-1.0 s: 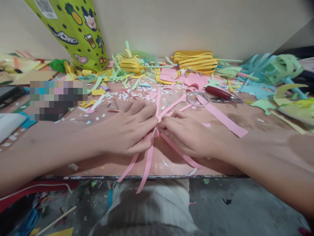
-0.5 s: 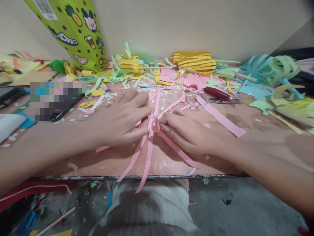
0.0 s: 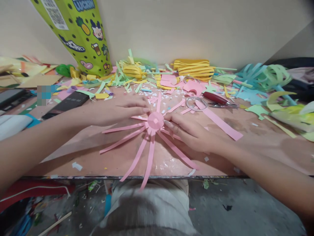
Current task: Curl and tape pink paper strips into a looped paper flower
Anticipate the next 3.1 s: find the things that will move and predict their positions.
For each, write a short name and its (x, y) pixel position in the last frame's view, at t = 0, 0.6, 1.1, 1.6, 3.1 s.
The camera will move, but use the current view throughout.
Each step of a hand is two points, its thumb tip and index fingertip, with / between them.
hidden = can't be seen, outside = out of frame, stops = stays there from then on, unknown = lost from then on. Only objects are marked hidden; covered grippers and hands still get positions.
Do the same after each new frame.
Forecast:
small pink paper disc: (156, 121) (154, 119) (144, 144) (144, 144) (152, 135)
left hand: (150, 111)/(150, 117) (149, 112)/(149, 119) (150, 116)/(153, 123) (145, 149)/(150, 137) (144, 126)/(146, 121)
right hand: (166, 124)/(161, 128) (166, 124)/(157, 126) (167, 120)/(158, 122) (175, 121)/(173, 127) (163, 132)/(159, 135)

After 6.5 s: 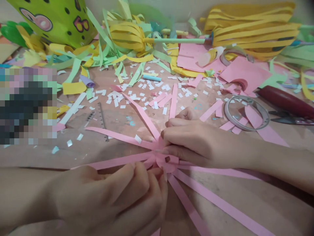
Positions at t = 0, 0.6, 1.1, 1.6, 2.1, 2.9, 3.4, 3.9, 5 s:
right hand: (164, 149)/(179, 154) (163, 147)/(179, 153) (163, 148)/(180, 154) (163, 148)/(180, 155) (166, 147)/(173, 151) (168, 142)/(158, 143) (166, 145)/(166, 144) (174, 137)/(168, 136) (164, 129)/(166, 135)

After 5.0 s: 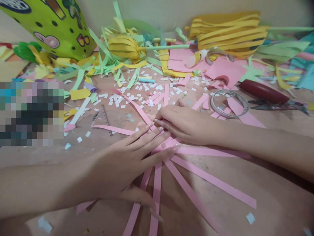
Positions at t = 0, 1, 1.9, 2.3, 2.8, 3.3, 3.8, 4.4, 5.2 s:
pink paper strip flower: (163, 146) (161, 144) (160, 141) (159, 140) (159, 140) (160, 162) (158, 170) (161, 156) (160, 162)
thin roll of tape: (229, 104) (229, 104) (229, 104) (229, 104) (227, 104) (203, 95) (171, 140) (180, 117) (177, 123)
left hand: (156, 212)/(174, 148) (160, 195)/(173, 143) (161, 201)/(167, 136) (137, 130)/(143, 113) (137, 129)/(144, 121) (145, 127)/(159, 111) (149, 144)/(162, 127) (151, 126)/(162, 93) (150, 129)/(162, 108)
right hand: (159, 122)/(162, 128) (157, 122)/(164, 125) (158, 120)/(164, 122) (176, 92)/(174, 92) (221, 117)/(233, 115) (216, 119)/(208, 118) unknown

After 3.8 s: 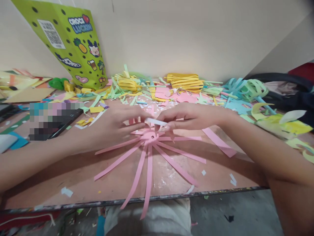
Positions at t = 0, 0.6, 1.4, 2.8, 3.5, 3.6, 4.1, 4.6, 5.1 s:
pink paper strip flower: (151, 138) (152, 138) (151, 138) (150, 137) (152, 144) (151, 145) (150, 145) stops
thin roll of tape: (156, 123) (160, 115) (159, 117) (156, 120) (158, 116) (157, 117) (154, 127) stops
left hand: (146, 124)/(152, 116) (146, 120)/(151, 106) (146, 120)/(152, 111) (146, 116)/(147, 117) (150, 117)/(149, 108) (151, 120)/(146, 115) (151, 129)/(150, 126) (152, 132)/(152, 129) (152, 131)/(152, 129)
right hand: (163, 128)/(158, 132) (163, 127)/(159, 132) (165, 130)/(159, 136) (156, 122)/(148, 119) (155, 111)/(158, 120) (154, 115)/(156, 124) (153, 126)/(156, 135) (154, 130)/(161, 137) (155, 130)/(159, 137)

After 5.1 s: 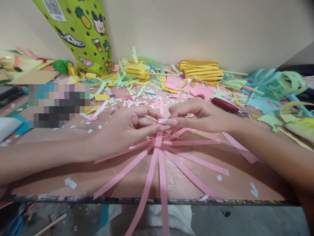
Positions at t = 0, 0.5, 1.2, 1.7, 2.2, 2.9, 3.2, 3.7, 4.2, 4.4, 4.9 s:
pink paper strip flower: (159, 144) (159, 144) (159, 145) (159, 144) (160, 143) (162, 146) (162, 149) (162, 159) (162, 150) stops
thin roll of tape: (168, 124) (168, 124) (167, 124) (167, 124) (167, 121) (174, 116) (181, 133) (162, 140) (154, 141) (166, 140) (159, 137)
small metal snips: (243, 115) (243, 115) (243, 115) (243, 115) (243, 115) (243, 115) (243, 115) (243, 115) (243, 115) (240, 109) (232, 95)
dark red handled tool: (225, 106) (225, 106) (225, 106) (225, 106) (225, 106) (225, 106) (225, 106) (225, 106) (225, 106) (225, 106) (226, 99)
left hand: (164, 127)/(164, 124) (165, 127)/(165, 125) (164, 127)/(164, 123) (164, 128)/(165, 123) (156, 124)/(158, 118) (164, 115)/(160, 114) (158, 125)/(160, 116) (168, 140)/(168, 141) (156, 122)/(154, 127) (157, 125)/(155, 126) (156, 126)/(155, 121)
right hand: (170, 126)/(172, 135) (169, 126)/(173, 134) (170, 127)/(171, 132) (169, 127)/(169, 132) (169, 124)/(167, 129) (174, 115)/(173, 124) (183, 119)/(161, 102) (158, 154)/(161, 104) (189, 150)/(167, 122) (231, 115)/(220, 115) (227, 114)/(228, 112)

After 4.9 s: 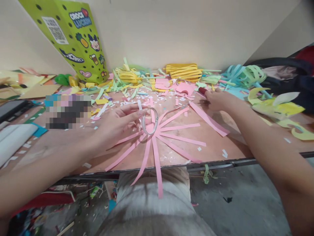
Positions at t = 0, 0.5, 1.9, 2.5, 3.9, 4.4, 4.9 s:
thin roll of tape: (150, 122) (146, 123) (147, 129) (148, 131) (148, 133) (149, 132) (147, 131)
small metal snips: (203, 88) (195, 77) (156, 115) (160, 118) (157, 120) (155, 119) (159, 112)
left hand: (146, 113)/(146, 111) (150, 117)/(145, 120) (152, 125)/(155, 122) (152, 127)/(156, 126) (153, 129)/(153, 133) (154, 130)/(153, 134) (152, 126)/(152, 126)
right hand: (207, 104)/(207, 102) (196, 84)/(194, 84) (160, 114)/(156, 122) (158, 114)/(173, 128) (155, 117)/(169, 131) (156, 118)/(159, 131) (159, 109)/(162, 124)

